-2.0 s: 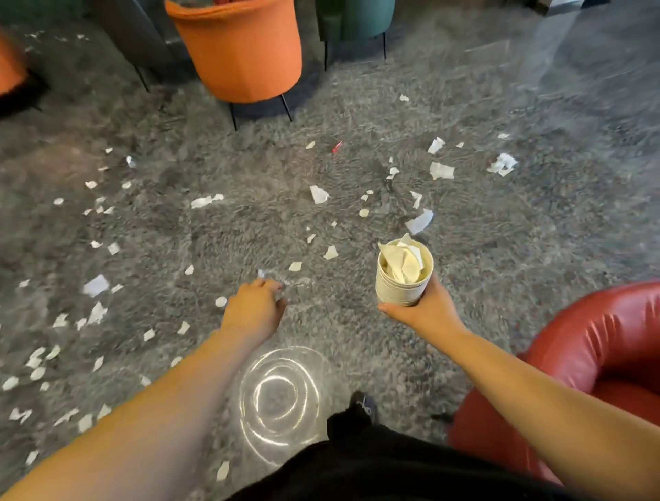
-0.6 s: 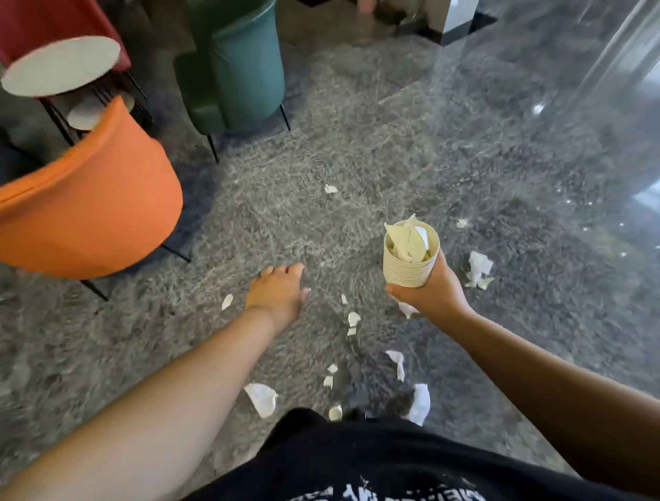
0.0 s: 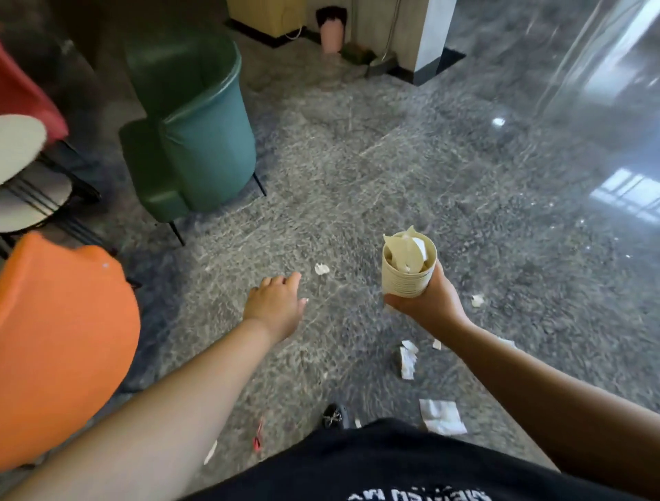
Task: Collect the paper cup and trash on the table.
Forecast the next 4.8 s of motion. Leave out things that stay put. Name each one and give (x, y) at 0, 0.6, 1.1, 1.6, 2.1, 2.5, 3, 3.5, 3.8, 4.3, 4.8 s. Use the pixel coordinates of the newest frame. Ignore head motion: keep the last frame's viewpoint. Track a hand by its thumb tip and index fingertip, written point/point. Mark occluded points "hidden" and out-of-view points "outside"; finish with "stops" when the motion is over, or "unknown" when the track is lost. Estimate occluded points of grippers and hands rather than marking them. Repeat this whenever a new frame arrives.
stack of paper cups filled with scraps: (408, 265) (362, 127) (328, 57) (329, 21) outside outside outside outside outside outside (328, 6)
left hand: (303, 289)/(294, 267) (285, 139)/(280, 133) (272, 71)/(269, 69) (282, 29)/(279, 28) outside outside outside outside outside outside outside
right hand: (380, 292)/(407, 251) (337, 123)/(354, 97) (307, 49)/(321, 35) (308, 6)/outside outside outside outside outside outside outside outside

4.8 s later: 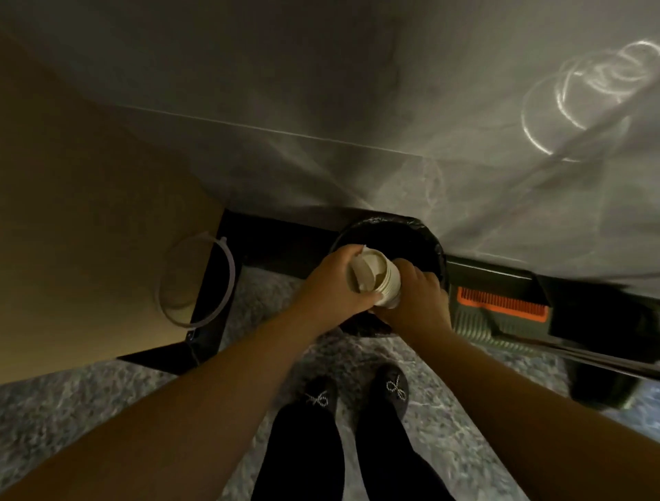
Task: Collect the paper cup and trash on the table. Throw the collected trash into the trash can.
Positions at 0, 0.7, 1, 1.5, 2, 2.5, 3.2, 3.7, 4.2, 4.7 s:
stack of paper cups filled with scraps: (375, 277) (375, 299) (375, 299) (375, 299) hidden hidden hidden hidden hidden hidden
green dustpan with orange comb: (497, 307) (497, 307) (497, 307) (497, 307) (497, 307) (497, 307) (510, 309) (502, 308) (506, 310) (508, 314)
green broom with metal handle: (603, 382) (603, 382) (603, 382) (603, 382) (603, 382) (603, 382) (603, 382) (603, 382) outside outside
left hand: (380, 293)/(363, 246) (339, 298)/(342, 287) (322, 304)/(327, 296) (484, 362)/(476, 338) unknown
right hand: (364, 309)/(388, 267) (411, 315)/(421, 296) (442, 349)/(445, 330) outside unknown

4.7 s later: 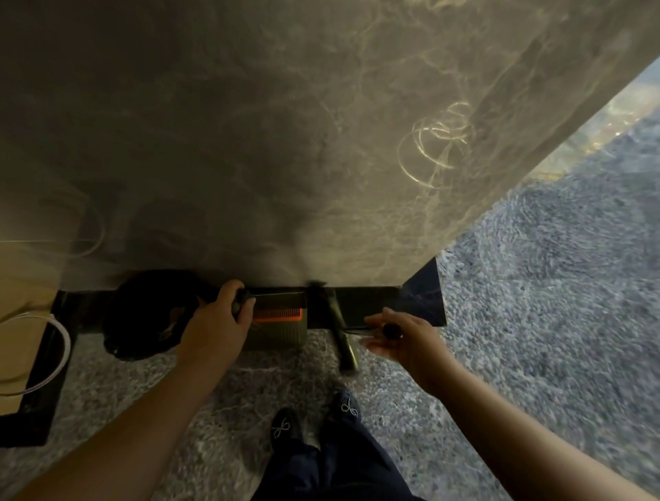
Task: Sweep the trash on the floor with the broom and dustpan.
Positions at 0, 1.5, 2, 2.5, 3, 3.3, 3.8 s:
green dustpan with orange comb: (276, 320) (217, 411) outside outside outside outside hidden
green broom with metal handle: (342, 330) (287, 421) outside outside outside outside hidden
left hand: (251, 297)/(240, 281) (210, 435)/(226, 400) outside outside outside outside unknown
right hand: (382, 314)/(367, 322) outside outside outside outside outside outside

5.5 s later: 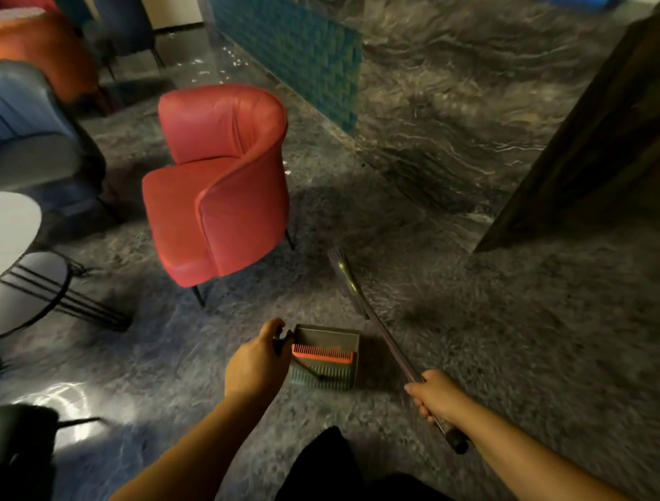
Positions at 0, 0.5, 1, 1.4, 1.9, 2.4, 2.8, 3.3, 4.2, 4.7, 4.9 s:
green dustpan with orange comb: (324, 356) (359, 229) (382, 156) (365, 127) (353, 93) (331, 73) (308, 67) (291, 61) (286, 55) (285, 63) (284, 62)
green broom with metal handle: (352, 284) (385, 178) (384, 121) (373, 106) (356, 78) (325, 66) (305, 64) (281, 61) (277, 70) (278, 83) (274, 89)
white paper scrap: hidden (288, 173) (288, 173) (288, 173) (288, 173) (288, 173) (288, 173) (288, 173) (288, 173) (288, 173) (287, 152)
left hand: (291, 329)/(282, 319) (338, 210)/(328, 206) (358, 145)/(350, 143) (348, 113)/(341, 112) (337, 84)/(331, 85) (318, 69)/(310, 68) (298, 65)/(291, 64) (286, 62)/(279, 61) (280, 58)/(274, 53) (276, 62)/(269, 61) (273, 61)/(266, 59)
right hand: (408, 382)/(417, 370) (421, 251)/(421, 252) (427, 177)/(427, 172) (412, 143)/(413, 142) (398, 100)/(394, 102) (365, 82)/(360, 86) (343, 79)/(338, 79) (313, 66)/(308, 71) (306, 76)/(304, 79) (308, 84)/(305, 88) (306, 88)/(303, 93)

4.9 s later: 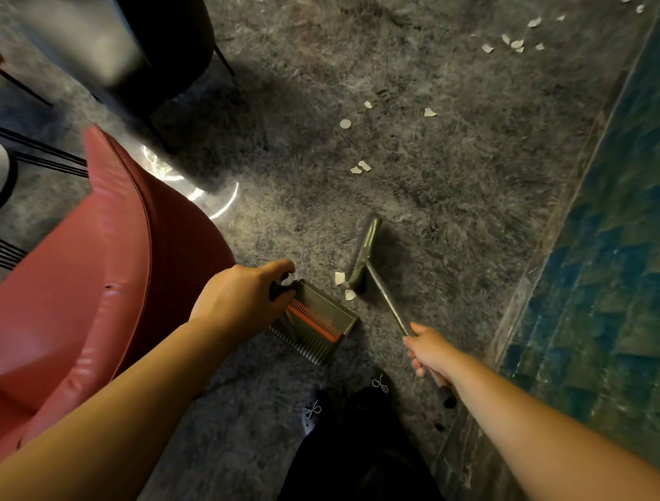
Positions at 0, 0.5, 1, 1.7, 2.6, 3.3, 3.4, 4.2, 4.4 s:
green dustpan with orange comb: (313, 322) (305, 325) (291, 328) (280, 335) (277, 339) (270, 357) (269, 352) (329, 122) (332, 79)
green broom with metal handle: (364, 253) (358, 241) (336, 266) (322, 236) (335, 259) (327, 295) (326, 279) (403, 99) (404, 62)
white paper scrap: (350, 294) (306, 322) (306, 322) (306, 322) (306, 322) hidden hidden hidden hidden
white paper scrap: (371, 274) (371, 274) (320, 294) (287, 341) (287, 341) hidden hidden hidden hidden
left hand: (291, 292)/(292, 263) (279, 303)/(283, 273) (271, 302)/(270, 273) (255, 316)/(255, 282) (254, 320)/(246, 293) (245, 322)/(240, 307) (238, 313)/(233, 297) (303, 83)/(290, 79) (307, 45)/(293, 43)
right hand: (407, 339)/(402, 326) (406, 338)/(401, 322) (384, 353)/(380, 340) (363, 315)/(357, 310) (384, 348)/(378, 339) (383, 385)/(378, 381) (384, 379)/(378, 375) (449, 173)/(445, 175) (446, 133)/(448, 134)

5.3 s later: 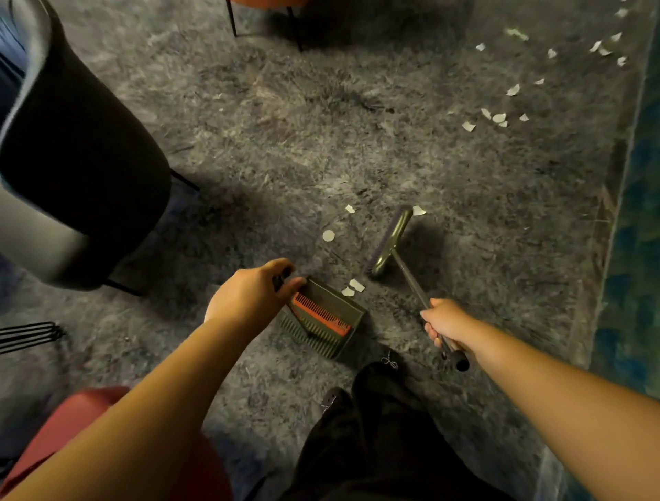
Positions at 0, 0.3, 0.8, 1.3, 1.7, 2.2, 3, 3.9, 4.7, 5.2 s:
green dustpan with orange comb: (322, 317) (327, 308) (318, 305) (311, 304) (301, 308) (293, 312) (298, 246) (302, 154) (311, 141) (307, 142)
green broom with metal handle: (391, 243) (358, 267) (379, 232) (335, 260) (326, 252) (320, 269) (362, 198) (365, 113) (331, 125) (327, 136)
white paper scrap: (357, 285) (357, 285) (357, 285) (345, 293) (335, 300) hidden hidden hidden hidden hidden
white paper scrap: (348, 291) (348, 291) (348, 291) (348, 291) (348, 291) (348, 291) (291, 236) hidden hidden hidden
round white paper piece: (328, 236) (328, 236) (328, 236) (328, 236) (328, 236) (328, 236) (328, 236) (328, 236) (322, 185) (311, 131)
white paper scrap: (350, 209) (350, 209) (350, 209) (350, 209) (350, 209) (350, 209) (350, 209) (350, 209) (332, 211) (322, 212)
left hand: (302, 276)/(289, 262) (310, 272)/(297, 256) (298, 271)/(286, 257) (298, 260)/(286, 250) (286, 270)/(273, 255) (275, 284)/(264, 268) (256, 221)/(242, 214) (286, 113)/(278, 112) (296, 102)/(286, 103) (289, 117)/(280, 116)
right hand: (424, 318)/(423, 313) (416, 339)/(411, 327) (432, 308)/(432, 292) (392, 327)/(391, 311) (396, 329)/(394, 309) (380, 337)/(376, 320) (423, 274)/(424, 260) (395, 184)/(394, 181) (380, 193)/(384, 184) (371, 198)/(368, 196)

